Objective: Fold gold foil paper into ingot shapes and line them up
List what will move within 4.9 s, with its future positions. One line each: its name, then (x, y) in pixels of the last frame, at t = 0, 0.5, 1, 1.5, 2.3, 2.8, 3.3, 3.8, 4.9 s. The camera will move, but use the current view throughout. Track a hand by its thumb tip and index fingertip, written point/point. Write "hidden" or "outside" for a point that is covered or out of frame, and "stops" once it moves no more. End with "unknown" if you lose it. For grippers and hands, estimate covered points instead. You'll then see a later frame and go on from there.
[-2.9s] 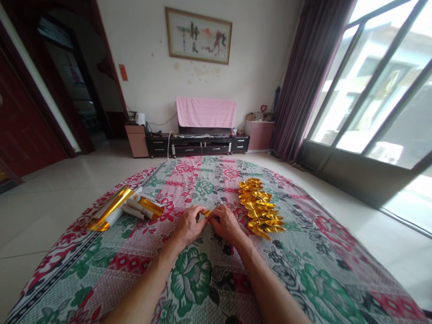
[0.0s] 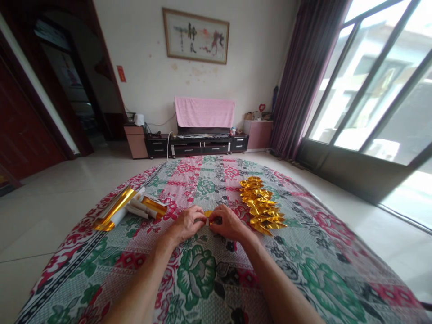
small folded gold foil paper: (208, 216) (209, 213) (207, 213) (208, 212) (209, 212) (209, 210) (210, 209) (211, 210) (211, 204)
left hand: (203, 222)/(209, 222) (204, 212)/(208, 215) (202, 211)/(206, 203) (202, 210)/(205, 204) (203, 212)/(207, 211) (203, 209)/(209, 209) (203, 209)/(209, 206) stops
right hand: (212, 225)/(209, 221) (214, 218)/(210, 222) (214, 211)/(211, 214) (214, 211)/(212, 209) (213, 213)/(213, 213) (215, 211)/(213, 209) (216, 210)/(212, 206) (220, 208)/(214, 204) (216, 208)/(217, 202)

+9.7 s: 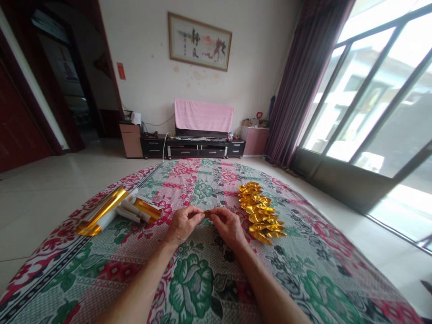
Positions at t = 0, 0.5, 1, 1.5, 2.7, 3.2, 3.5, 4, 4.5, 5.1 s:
right hand: (212, 216)/(210, 214) (211, 218)/(206, 217) (211, 218)/(209, 219) (211, 219)/(209, 220) (211, 217)/(210, 218) (212, 218)/(206, 220) (211, 218)/(207, 212) (215, 215)/(214, 205) (215, 215)/(213, 214) (214, 216)/(214, 216)

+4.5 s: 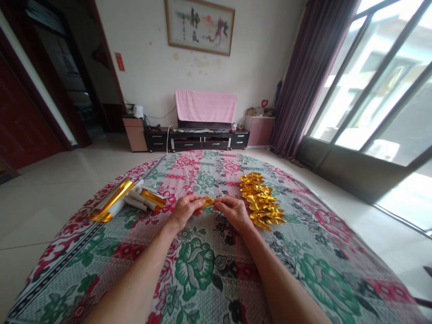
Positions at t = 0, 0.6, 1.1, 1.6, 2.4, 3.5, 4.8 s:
small folded gold foil paper: (209, 202) (209, 205) (212, 204) (211, 205) (213, 199) (212, 211) (211, 209)
left hand: (206, 201)/(205, 201) (209, 203)/(207, 205) (210, 209)/(210, 204) (209, 210)/(210, 205) (212, 204)/(212, 202) (202, 213)/(207, 215) (207, 216)/(213, 217)
right hand: (217, 203)/(214, 203) (215, 204)/(215, 205) (217, 202)/(218, 203) (217, 203)/(213, 200) (221, 197)/(218, 191) (220, 208)/(218, 210) (219, 210)/(214, 214)

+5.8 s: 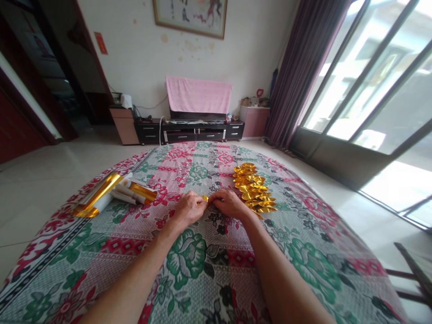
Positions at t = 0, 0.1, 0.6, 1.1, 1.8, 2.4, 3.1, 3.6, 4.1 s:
left hand: (204, 202)/(203, 208) (204, 202)/(202, 209) (202, 202)/(202, 208) (204, 202)/(202, 208) (203, 201)/(201, 207) (205, 202)/(201, 208) (205, 205)/(202, 207) (206, 205)/(202, 207) (198, 211)/(204, 206)

